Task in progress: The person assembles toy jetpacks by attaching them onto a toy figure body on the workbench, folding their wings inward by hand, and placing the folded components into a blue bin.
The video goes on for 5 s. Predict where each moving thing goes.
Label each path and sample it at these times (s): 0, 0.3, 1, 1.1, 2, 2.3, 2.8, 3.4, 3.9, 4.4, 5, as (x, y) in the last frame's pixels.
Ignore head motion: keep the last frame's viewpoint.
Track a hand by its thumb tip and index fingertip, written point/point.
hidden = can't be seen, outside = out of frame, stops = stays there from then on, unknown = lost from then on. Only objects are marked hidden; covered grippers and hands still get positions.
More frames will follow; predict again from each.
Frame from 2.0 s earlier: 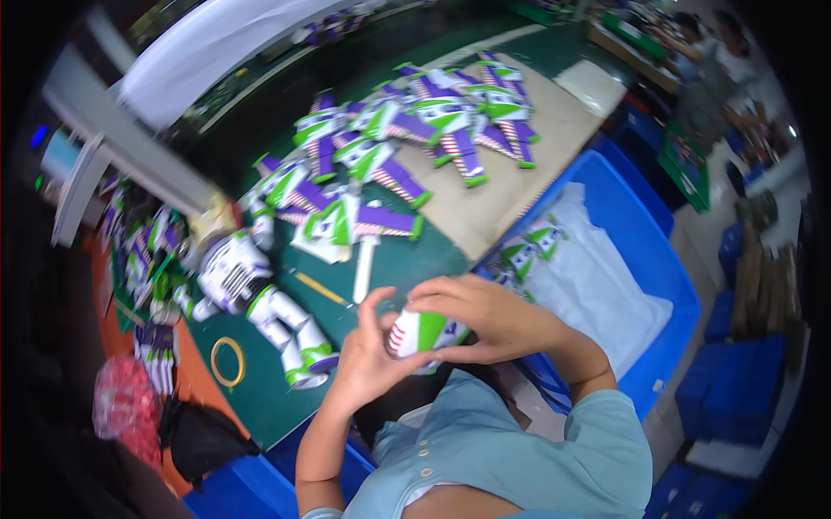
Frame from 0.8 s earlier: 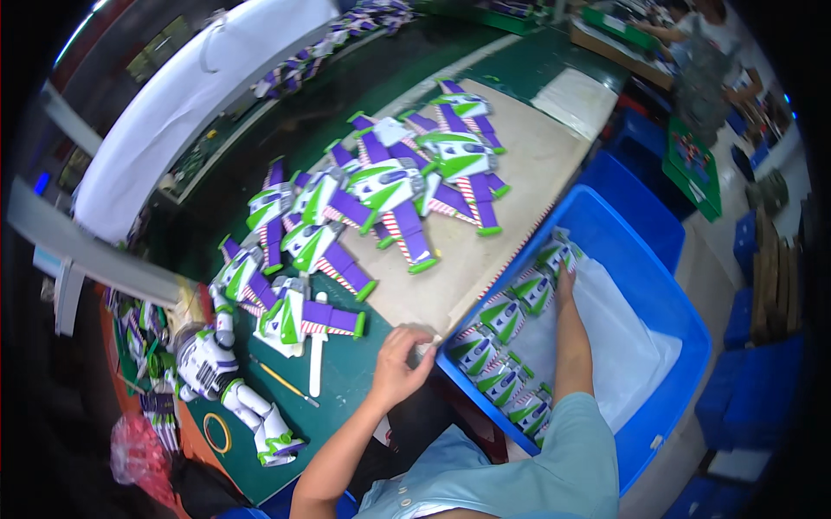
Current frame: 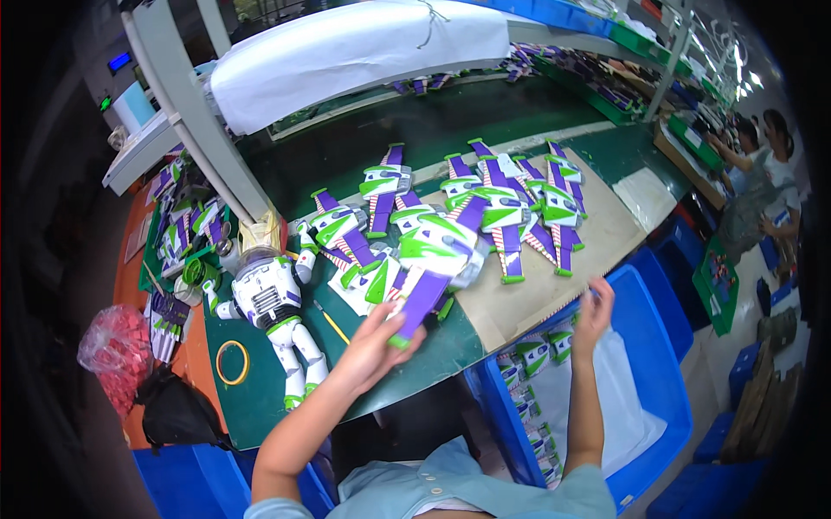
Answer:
white and green toy jetpack with purple wings: (441, 244) (366, 335) (268, 375) (272, 375) (254, 293) (262, 290) (247, 287) (254, 283) (260, 286) (454, 413) (544, 390)
left hand: (402, 311)/(411, 305) (274, 356)/(290, 372) (216, 365)/(238, 357) (209, 363)/(242, 335) (246, 323)/(254, 314) (254, 299)/(260, 293) (250, 307)/(255, 297) (248, 295)/(241, 273) (261, 304)/(239, 295) (444, 424)/(441, 368) (399, 301)/(412, 302)
right hand: (585, 295)/(593, 280) (475, 253)/(451, 264) (280, 388)/(275, 359) (285, 369)/(285, 345) (253, 284)/(245, 255) (253, 274)/(246, 253) (253, 265)/(255, 245) (267, 249)/(269, 227) (296, 269)/(300, 256) (453, 433)/(454, 388) (558, 389)/(562, 400)

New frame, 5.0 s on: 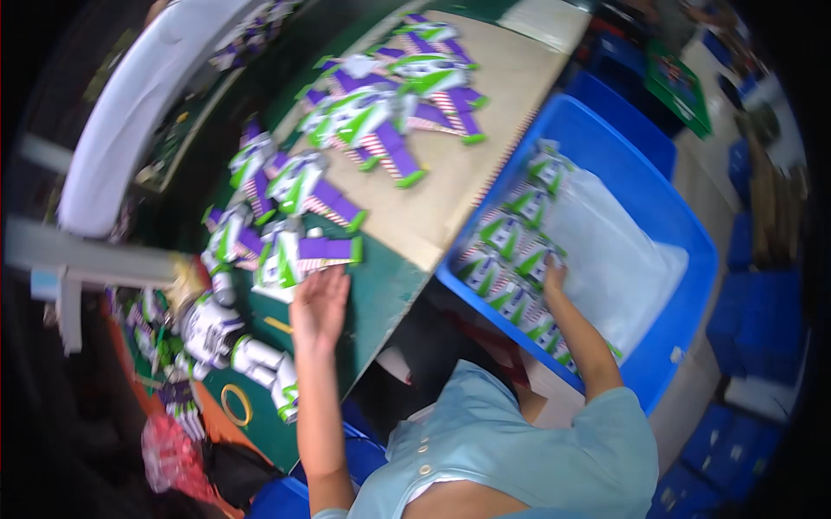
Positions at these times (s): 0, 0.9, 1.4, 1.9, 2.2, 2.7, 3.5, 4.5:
white and green toy jetpack with purple wings: (279, 256) (300, 257) (274, 307) (230, 306) (224, 339) (226, 313) (220, 320) (230, 349)
left hand: (311, 274)/(326, 266) (286, 358)/(282, 333) (199, 373)/(221, 381) (215, 414)/(219, 372) (212, 385)/(209, 368) (214, 346)/(218, 335) (167, 381)/(164, 360) (251, 384)/(212, 370)
right hand: (550, 255)/(562, 263) (306, 172)/(310, 162) (281, 268)/(258, 237) (216, 343)/(212, 317) (204, 357)/(182, 328) (186, 327)/(174, 311) (184, 330)/(179, 313) (253, 387)/(214, 350)

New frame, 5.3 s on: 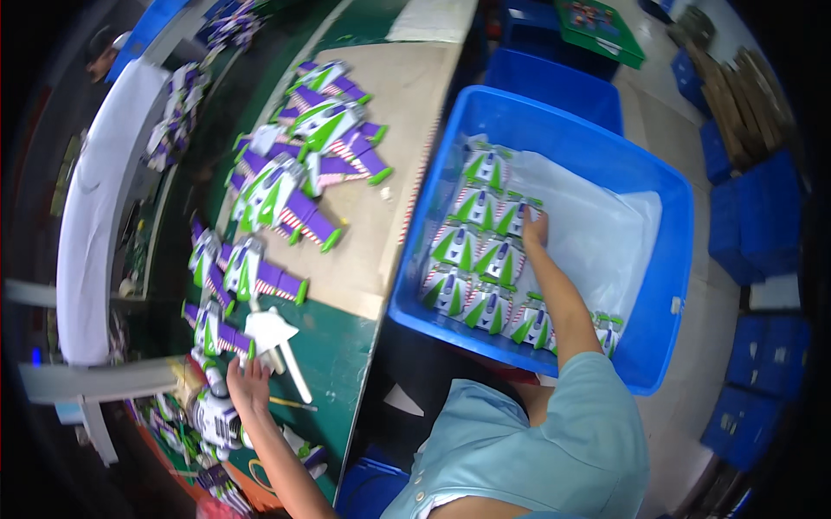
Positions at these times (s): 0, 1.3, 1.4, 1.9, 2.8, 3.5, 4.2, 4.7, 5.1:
white and green toy jetpack with purple wings: (208, 327) (301, 403) (301, 429) (280, 425) (239, 385) (241, 391) (234, 396) stops
left hand: (233, 361)/(239, 357) (230, 489)/(255, 493) (232, 494)/(246, 482) (243, 481)/(239, 466) (230, 432)/(228, 419) (232, 429)/(231, 418) stops
right hand: (522, 208)/(538, 213) (270, 458)/(248, 439) (262, 483)/(247, 462) (265, 490)/(234, 472) (202, 429)/(190, 421) (215, 434)/(193, 425) (239, 441)/(203, 437) (197, 424)/(189, 416) (197, 425)/(191, 418)

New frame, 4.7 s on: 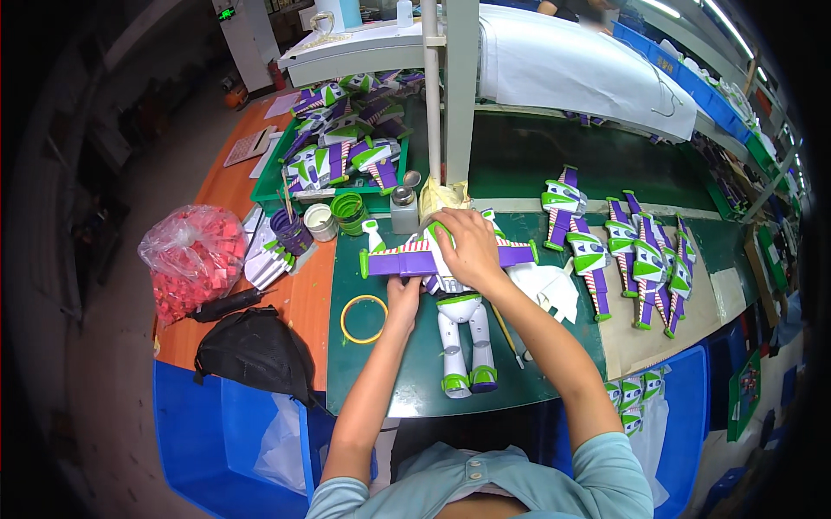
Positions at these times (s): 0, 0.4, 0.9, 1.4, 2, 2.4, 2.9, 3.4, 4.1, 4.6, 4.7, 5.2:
white and green toy jetpack with purple wings: (449, 256) (451, 256) (450, 256) (448, 253) (464, 251) (456, 262) (586, 421) (639, 414) (653, 416) stops
white and green toy jetpack with purple wings: (564, 197) (564, 197) (564, 197) (564, 197) (564, 197) (564, 197) (564, 197) (564, 197) (577, 197) (533, 309) (502, 322) (439, 357)
left hand: (419, 266)/(415, 258) (415, 266)/(415, 261) (411, 265)/(412, 262) (322, 239)/(325, 229) (439, 257)/(441, 238) (462, 291)/(426, 267) (598, 412)/(608, 378) (533, 253)/(524, 233) (559, 222)/(555, 225) (459, 327)/(453, 341) (427, 336)/(430, 344) (379, 357)/(377, 370)
right hand: (441, 233)/(440, 217) (441, 233)/(440, 221) (438, 233)/(436, 220) (439, 231)/(436, 218) (518, 219)/(509, 211) (495, 271)/(495, 250) (603, 418)/(612, 398) (650, 417)/(645, 421) (675, 411)/(681, 412) (602, 276)/(589, 269) (574, 280)/(560, 280) (477, 373)/(467, 344)

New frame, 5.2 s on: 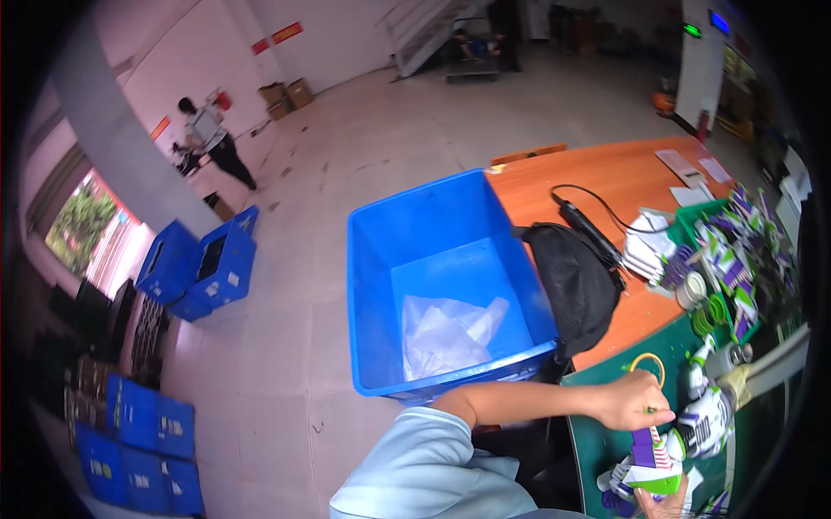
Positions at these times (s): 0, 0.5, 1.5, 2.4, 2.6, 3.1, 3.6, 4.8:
white and green toy jetpack with purple wings: (656, 463) (660, 466) (711, 427) (716, 429) (722, 428) (718, 428) outside hidden
left hand: (670, 425)/(650, 424) (661, 414)/(679, 423) (705, 407)/(700, 404) (726, 333)/(731, 336) (719, 432)/(731, 421) (708, 426)/(719, 390) outside unknown
right hand: (638, 497)/(653, 476) (663, 480)/(688, 460) (731, 420)/(741, 410) (735, 414)/(739, 410) (734, 414)/(741, 409) (719, 454)/(729, 447) outside outside

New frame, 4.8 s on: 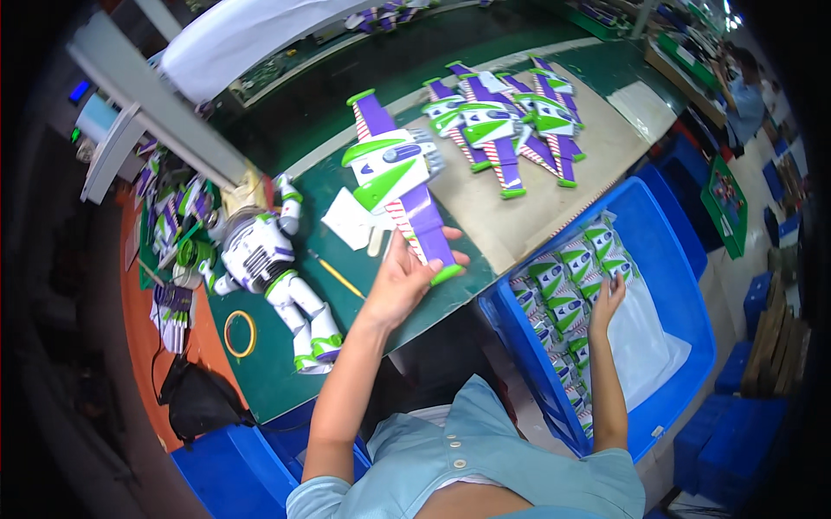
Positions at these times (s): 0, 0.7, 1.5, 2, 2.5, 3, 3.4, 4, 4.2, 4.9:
white and green toy jetpack with purple wings: (393, 166) (292, 294) (272, 321) (263, 251) (263, 244) (265, 252) (263, 251) (264, 245) (262, 246) (269, 241)
left hand: (442, 255)/(434, 218) (222, 332)/(241, 347) (227, 342)/(242, 311) (238, 308)/(243, 289) (253, 265)/(258, 258) (249, 269)/(257, 260) (254, 268)/(260, 262) (231, 282)/(236, 274) (180, 282)/(185, 270) (243, 258)/(230, 247)
right hand: (605, 282)/(616, 276) (349, 184)/(359, 208) (265, 333)/(251, 294) (246, 244)/(231, 227) (238, 235)/(231, 218) (236, 244)/(230, 225) (237, 241)/(234, 218) (236, 235)/(240, 216) (236, 236)/(241, 219) (292, 207)/(285, 197)

